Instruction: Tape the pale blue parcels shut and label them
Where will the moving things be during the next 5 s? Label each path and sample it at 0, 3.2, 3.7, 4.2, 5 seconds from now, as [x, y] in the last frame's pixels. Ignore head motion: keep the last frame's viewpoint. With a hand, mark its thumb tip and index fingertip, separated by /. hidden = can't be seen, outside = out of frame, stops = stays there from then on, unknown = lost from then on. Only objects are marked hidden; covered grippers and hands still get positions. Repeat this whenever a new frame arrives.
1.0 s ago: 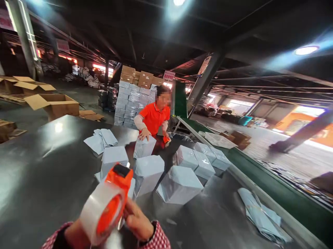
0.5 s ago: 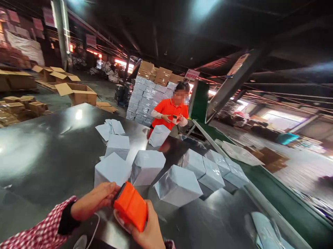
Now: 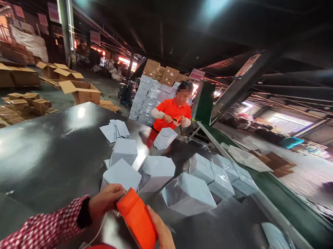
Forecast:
orange tape dispenser: [136, 218] outside hidden hidden outside
pale blue parcel: [121, 178] [148, 232] [148, 235] [144, 230] [149, 238]
left hand: [129, 191]/[123, 199] outside outside outside outside
right hand: [140, 243]/[146, 206] outside unknown

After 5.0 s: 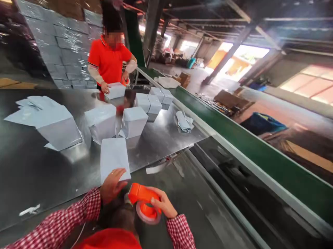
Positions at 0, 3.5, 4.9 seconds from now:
orange tape dispenser: [146, 203] [90, 157] hidden
pale blue parcel: [114, 160] [55, 139] [117, 121]
left hand: [128, 182]/[128, 172] [70, 153]/[68, 152] unknown
right hand: [149, 199]/[143, 188] [87, 156]/[90, 155] unknown

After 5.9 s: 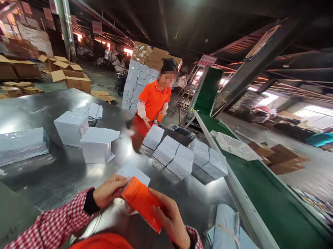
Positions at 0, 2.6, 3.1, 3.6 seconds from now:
pale blue parcel: [133, 177] [114, 203] [124, 198] [120, 194]
left hand: [132, 178]/[127, 191] [135, 223]/[142, 212] [132, 205]/[138, 192] [119, 223]/[128, 203]

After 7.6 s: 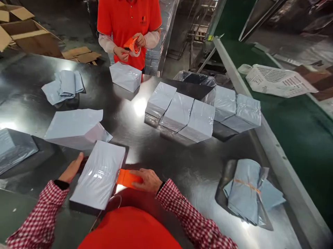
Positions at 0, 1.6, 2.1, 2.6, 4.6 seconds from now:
orange tape dispenser: [129, 179] hidden [123, 167] [112, 185] [148, 155]
pale blue parcel: [99, 174] [60, 183] [21, 166] stops
pale blue parcel: [76, 129] [76, 129] [76, 141] [76, 164] [76, 164]
left hand: [86, 153]/[89, 162] [34, 177]/[32, 181] unknown

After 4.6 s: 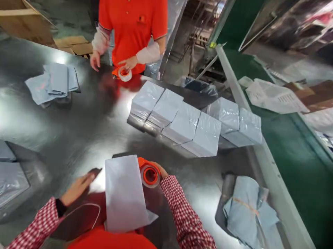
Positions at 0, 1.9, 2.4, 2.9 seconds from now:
orange tape dispenser: [149, 173] hidden [98, 240] outside
pale blue parcel: [126, 192] [112, 172] [112, 170] [112, 179]
left hand: [96, 170]/[98, 168] [108, 208]/[118, 190] [111, 204]/[120, 185] [115, 219]/[117, 193]

